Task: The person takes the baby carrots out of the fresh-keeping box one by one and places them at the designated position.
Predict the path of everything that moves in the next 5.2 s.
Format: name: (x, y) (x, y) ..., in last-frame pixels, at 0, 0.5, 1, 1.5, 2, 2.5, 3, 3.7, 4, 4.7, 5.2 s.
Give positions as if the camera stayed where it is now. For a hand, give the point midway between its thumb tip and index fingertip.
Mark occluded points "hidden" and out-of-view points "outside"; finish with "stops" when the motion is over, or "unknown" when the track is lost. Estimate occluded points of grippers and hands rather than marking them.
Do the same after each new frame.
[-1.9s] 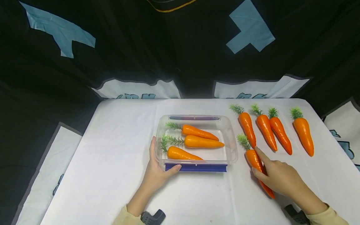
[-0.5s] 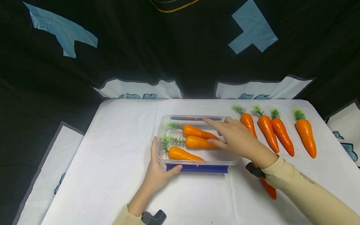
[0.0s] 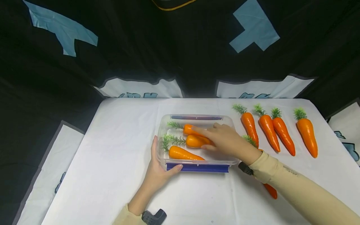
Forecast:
light orange toy carrot with green top: (200, 142) (198, 142) (198, 143) (198, 142) (202, 135) (218, 121) (257, 126) (282, 158) (282, 165) (275, 154) (275, 154)
right hand: (192, 138) (190, 140) (191, 139) (191, 139) (192, 133) (209, 117) (248, 120) (273, 150) (272, 157) (270, 150) (237, 123)

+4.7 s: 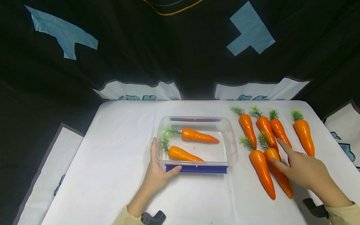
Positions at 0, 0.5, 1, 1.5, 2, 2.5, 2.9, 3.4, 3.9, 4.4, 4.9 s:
dark orange toy carrot with green top: (198, 136) (198, 136) (198, 136) (198, 136) (198, 136) (196, 136) (196, 138) (197, 135) (217, 126) (264, 138) (298, 161)
right hand: (268, 151) (234, 125) (200, 127) (192, 133) (190, 135) (189, 136) (188, 137) (191, 134) (210, 125) (258, 136) (291, 159)

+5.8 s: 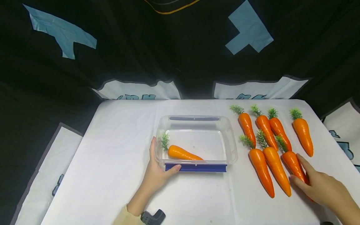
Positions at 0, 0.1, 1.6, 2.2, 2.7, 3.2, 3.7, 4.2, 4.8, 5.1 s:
plump orange toy carrot with green top: (183, 154) (183, 154) (183, 154) (183, 154) (183, 154) (185, 152) (187, 150) (188, 150) (188, 150) (190, 143)
right hand: (288, 169) (288, 168) (189, 139) (181, 149) (179, 152) (179, 151) (180, 149) (182, 149) (181, 149) (184, 143)

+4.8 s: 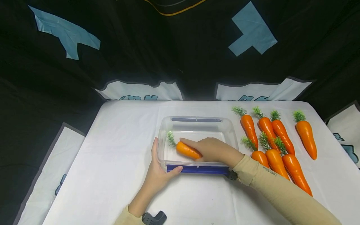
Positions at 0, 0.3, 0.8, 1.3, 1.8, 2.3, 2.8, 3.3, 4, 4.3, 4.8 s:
plump orange toy carrot with green top: (190, 151) (192, 145) (202, 136) (222, 131) (260, 134) (305, 150) (323, 166) (321, 171) (318, 173) (317, 173) (315, 176)
right hand: (182, 150) (186, 145) (195, 135) (215, 127) (252, 130) (298, 145) (313, 157) (310, 167) (306, 171) stops

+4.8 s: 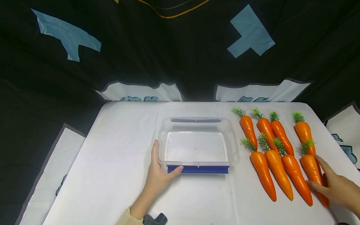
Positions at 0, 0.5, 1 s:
right hand: (305, 172) (306, 167) (306, 163)

